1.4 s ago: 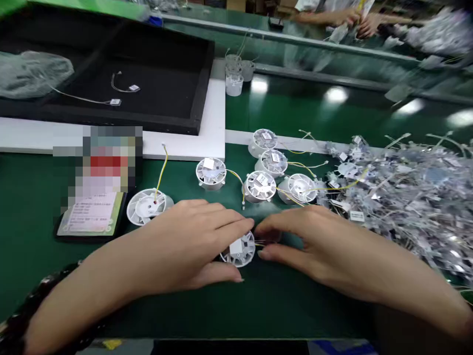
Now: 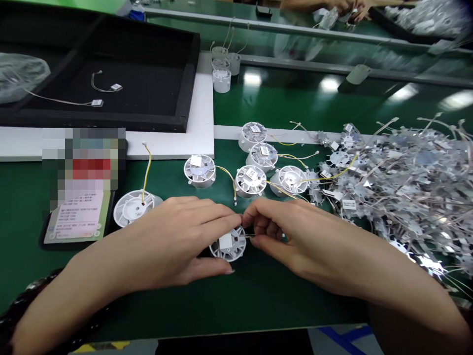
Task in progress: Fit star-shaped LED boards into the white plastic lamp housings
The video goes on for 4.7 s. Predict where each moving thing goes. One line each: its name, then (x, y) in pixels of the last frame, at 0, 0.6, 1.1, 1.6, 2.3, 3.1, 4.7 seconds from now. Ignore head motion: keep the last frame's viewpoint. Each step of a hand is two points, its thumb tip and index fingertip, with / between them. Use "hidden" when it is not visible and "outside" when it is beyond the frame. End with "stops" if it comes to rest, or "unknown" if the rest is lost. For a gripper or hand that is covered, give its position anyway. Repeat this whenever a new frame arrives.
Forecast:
white round lamp housing with LED board: (228, 242) (227, 242) (229, 239) (244, 217) (240, 220) stops
white round lamp housing: (137, 209) (137, 209) (137, 209) (153, 233) (172, 263) (204, 291) (219, 309)
right hand: (255, 236)/(248, 234) (258, 232)/(256, 251) (255, 231)/(263, 248) (271, 206)/(273, 212) (218, 271)/(207, 263) (359, 197)/(348, 187) (405, 191)/(380, 233)

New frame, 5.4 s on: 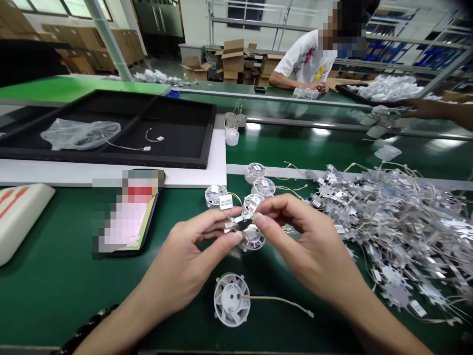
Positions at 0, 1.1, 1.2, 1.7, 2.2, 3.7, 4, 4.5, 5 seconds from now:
star-shaped LED board: (240, 220) (226, 212) (227, 210) (241, 220) (223, 248) (234, 294) (235, 294) (235, 292) (236, 290)
left hand: (241, 234)/(248, 215) (205, 212)/(218, 215) (202, 215)/(219, 208) (234, 258)/(244, 239) (226, 271)/(240, 228) (228, 319)/(244, 280) (227, 325)/(246, 279) (223, 314)/(252, 278) (232, 318)/(249, 288)
right hand: (257, 217)/(254, 220) (246, 247)/(242, 263) (245, 248)/(242, 266) (243, 228)/(243, 247) (239, 251)/(235, 269) (251, 296)/(266, 318) (250, 293)/(266, 317) (255, 295)/(265, 317) (266, 297)/(264, 326)

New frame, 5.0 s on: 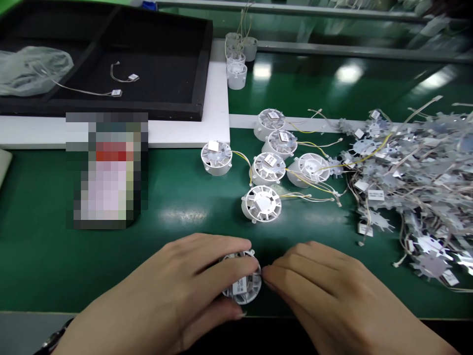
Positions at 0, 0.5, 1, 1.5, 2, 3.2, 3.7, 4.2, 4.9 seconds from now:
white round lamp housing: (242, 276) (241, 276) (240, 273) (229, 231) (235, 235) (171, 218) stops
white round lamp housing: (310, 170) (310, 170) (310, 170) (310, 170) (318, 178) (292, 262) (288, 253) (281, 260) (287, 271)
star-shaped LED board: (242, 277) (242, 276) (242, 273) (229, 230) (236, 234) (171, 217) stops
left hand: (237, 299)/(258, 268) (238, 294)/(258, 261) (240, 295)/(258, 269) (217, 246)/(235, 212) (235, 248)/(250, 221) (261, 263)/(282, 246) (290, 265)/(299, 241) (286, 280)/(301, 259) (283, 259)/(288, 242)
right hand: (280, 279)/(275, 302) (283, 270)/(268, 283) (283, 272)/(267, 280) (293, 215)/(301, 138) (355, 191)/(335, 193) (339, 280)/(300, 279) (306, 350)/(269, 329) (401, 240)/(396, 235) (427, 160)/(404, 170)

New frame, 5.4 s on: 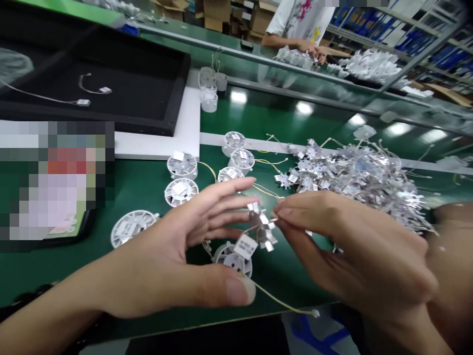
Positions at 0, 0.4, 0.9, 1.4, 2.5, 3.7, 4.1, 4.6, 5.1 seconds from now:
white round lamp housing: (233, 262) (233, 262) (233, 262) (233, 262) (233, 262) (233, 274) (232, 274) (235, 269) (234, 265)
star-shaped LED board: (262, 226) (241, 230) (234, 245) (236, 242) (238, 255) (234, 274) (232, 274) (235, 270) (236, 266)
left hand: (251, 290)/(257, 180) (242, 234)/(247, 214) (242, 235)/(251, 233) (243, 244)/(253, 226) (233, 268)/(254, 231) (227, 285)/(247, 265) (225, 286)/(243, 265) unknown
right hand: (285, 219)/(281, 234) (259, 226)/(245, 229) (245, 247)/(253, 256) (239, 255)/(249, 254) (246, 267)/(267, 286) (241, 290)/(255, 316) (240, 288)/(256, 313) (260, 281)/(258, 304) (258, 277)/(256, 284)

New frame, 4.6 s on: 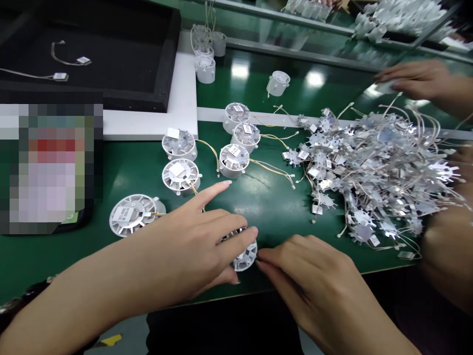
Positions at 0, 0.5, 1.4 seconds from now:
white round lamp housing: (240, 250) (240, 246) (235, 188)
star-shaped LED board: (241, 250) (242, 246) (238, 186)
right hand: (267, 261)/(265, 282) (265, 257)/(262, 263) (240, 207)/(217, 146)

